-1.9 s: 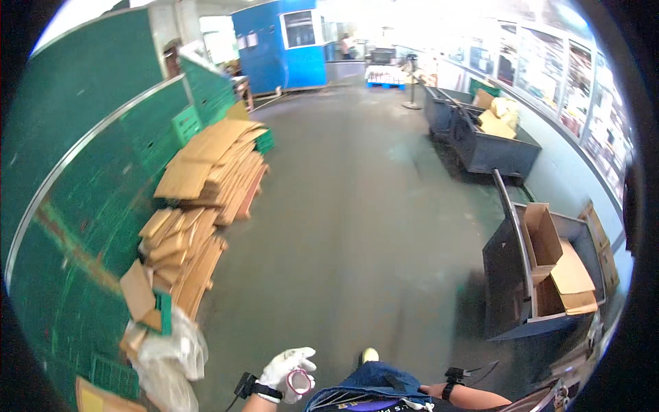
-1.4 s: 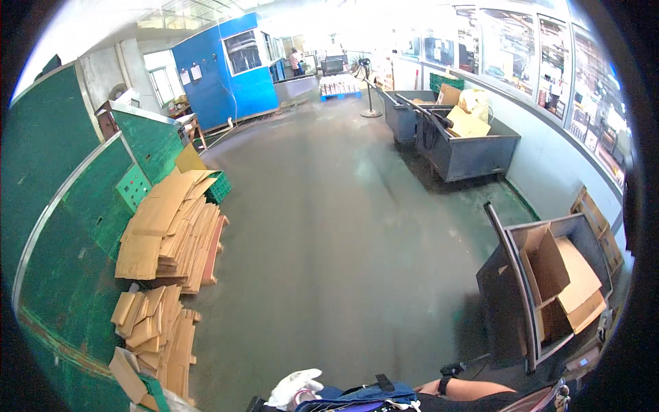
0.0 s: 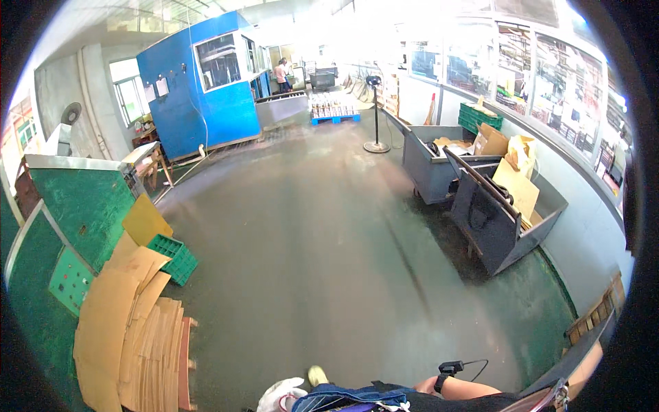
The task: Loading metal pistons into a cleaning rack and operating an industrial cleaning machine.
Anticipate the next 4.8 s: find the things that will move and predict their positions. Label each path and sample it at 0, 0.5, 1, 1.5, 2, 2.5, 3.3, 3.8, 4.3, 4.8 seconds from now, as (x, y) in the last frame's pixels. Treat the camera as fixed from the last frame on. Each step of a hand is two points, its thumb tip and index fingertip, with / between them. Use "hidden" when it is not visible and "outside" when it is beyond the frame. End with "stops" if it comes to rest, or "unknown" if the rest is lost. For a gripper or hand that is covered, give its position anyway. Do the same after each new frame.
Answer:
white knit work glove with red cuff trim: (287, 404) (284, 279) (304, 200) (312, 164) (328, 147) (312, 130) (318, 112) (318, 104) (330, 97) (346, 96)
left hand: (289, 383)/(297, 380) (289, 255)/(295, 259) (304, 181)/(304, 184) (308, 161)/(311, 165) (308, 142)/(307, 148) (311, 127)/(312, 132) (318, 113)/(315, 116) (322, 104)/(320, 106) (331, 98)/(331, 100) (343, 95)/(341, 97)
right hand: (410, 401)/(410, 399) (393, 309)/(392, 309) (319, 192)/(317, 198) (314, 162)/(311, 163) (332, 142)/(332, 142) (316, 132)/(314, 130) (319, 111)/(317, 112) (315, 104)/(312, 106) (328, 96)/(327, 98) (346, 96)/(345, 97)

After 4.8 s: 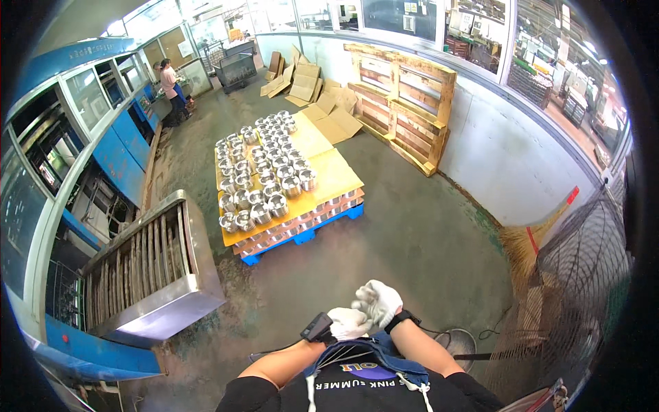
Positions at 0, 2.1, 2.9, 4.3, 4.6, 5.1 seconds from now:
white knit work glove with red cuff trim: (380, 302) (389, 111) (338, 70) (276, 63) (270, 62) (261, 62)
left hand: (374, 325)/(362, 326) (393, 105)/(390, 110) (340, 68)/(338, 69) (281, 63)/(281, 65) (275, 61)/(274, 62) (263, 64)/(263, 65)
right hand: (371, 286)/(367, 287) (381, 117)/(381, 120) (332, 71)/(330, 74) (271, 64)/(270, 64) (266, 63)/(265, 64) (256, 63)/(256, 63)

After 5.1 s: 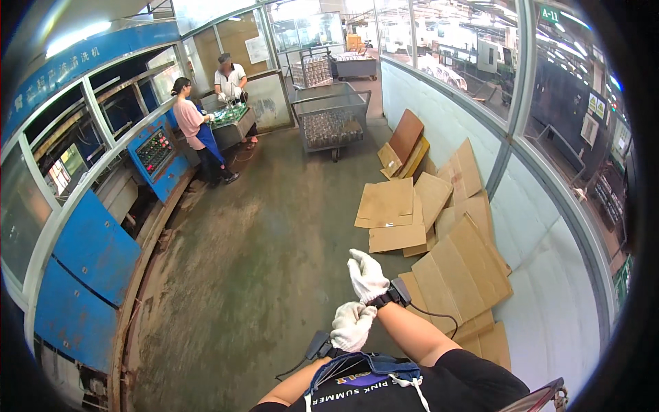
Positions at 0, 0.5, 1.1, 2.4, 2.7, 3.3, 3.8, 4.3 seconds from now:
white knit work glove with red cuff trim: (368, 276) (328, 227) (319, 185) (291, 139) (289, 127) (281, 127) (248, 141) (251, 132)
left hand: (371, 310)/(368, 316) (335, 254)/(339, 260) (324, 197)/(317, 194) (294, 150)/(293, 152) (293, 133)/(293, 135) (289, 131)/(284, 135) (261, 136)/(259, 142) (263, 133)/(260, 139)
right hand: (351, 262)/(351, 252) (314, 218)/(313, 211) (308, 182)/(308, 183) (283, 135)/(284, 134) (282, 125)/(281, 127) (273, 126)/(274, 127) (242, 139)/(239, 144) (243, 131)/(242, 134)

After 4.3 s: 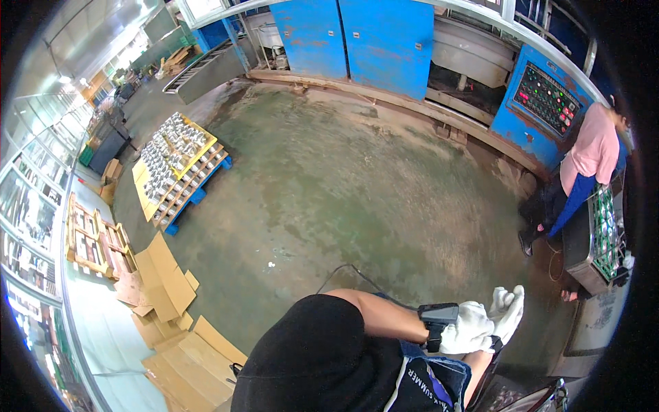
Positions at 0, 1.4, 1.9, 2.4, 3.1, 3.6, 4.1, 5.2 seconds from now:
white knit work glove with red cuff trim: (507, 313) (507, 333) (507, 337) (504, 339) (502, 341) (500, 343) (494, 336) (489, 335)
left hand: (483, 343)/(479, 332) (495, 353)/(503, 345) (478, 352)/(484, 350) (478, 362)/(469, 356) (465, 347)/(465, 341) (460, 358)/(460, 349) (475, 345)/(486, 342) (475, 357)/(492, 352)
right hand: (521, 295)/(516, 290) (519, 313)/(516, 306) (521, 318)/(517, 314) (513, 314)/(509, 312) (519, 319)/(518, 318) (511, 319)/(512, 318) (487, 320)/(486, 321) (473, 314)/(473, 308)

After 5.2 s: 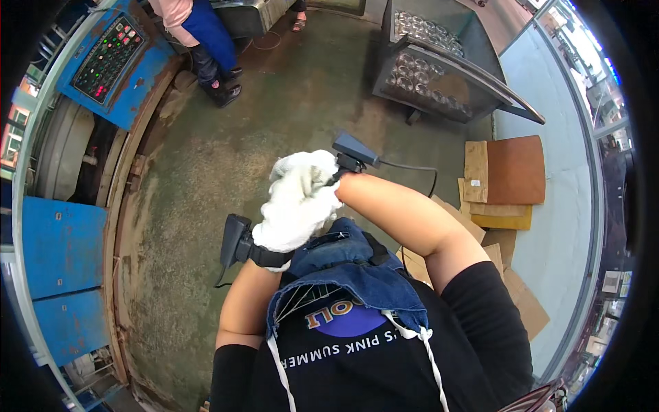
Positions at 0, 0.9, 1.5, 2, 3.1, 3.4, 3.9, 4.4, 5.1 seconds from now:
white knit work glove with red cuff trim: (308, 165) (314, 200) (331, 208) (328, 202) (329, 176) (327, 218) (320, 198) (313, 177) (292, 145)
left hand: (332, 195)/(326, 164) (316, 172)/(322, 159) (326, 197)/(330, 178) (325, 199)/(326, 184) (326, 191)/(315, 183) (328, 191)/(322, 180) (323, 200)/(318, 192) (328, 204)/(326, 197) (321, 193)/(305, 190)
right hand: (286, 184)/(279, 185) (270, 202)/(256, 196) (284, 202)/(270, 201) (284, 206)/(271, 204) (283, 194)/(276, 192) (284, 194)/(279, 191) (275, 205)/(272, 200) (290, 196)/(290, 192) (269, 126)/(263, 129)

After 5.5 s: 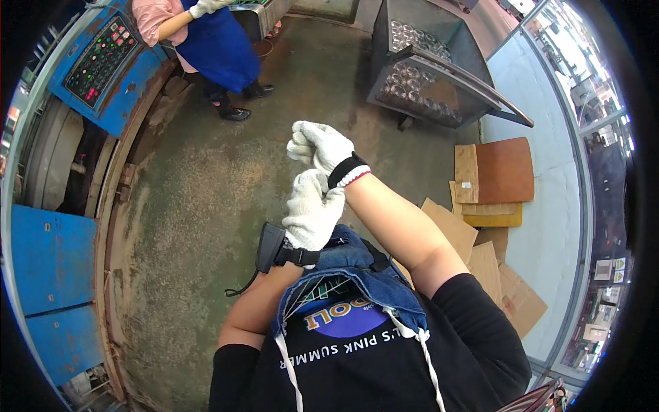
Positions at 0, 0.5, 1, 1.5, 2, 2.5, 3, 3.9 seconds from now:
white knit work glove with red cuff trim: (322, 147) (319, 151) (319, 147) (317, 152) (311, 169) (329, 183) (398, 196) (226, 33)
left hand: (335, 190)/(323, 181) (316, 189)/(314, 178) (330, 192)/(324, 185) (328, 194)/(321, 190) (323, 216)/(323, 215) (247, 167)/(254, 183) (233, 92)/(238, 98) (220, 43)/(221, 42)
right hand: (303, 123)/(297, 127) (299, 128)/(300, 141) (300, 124)/(298, 133) (292, 140)/(300, 149) (283, 151)/(284, 156) (302, 172)/(300, 183) (378, 183)/(380, 185) (208, 34)/(208, 38)

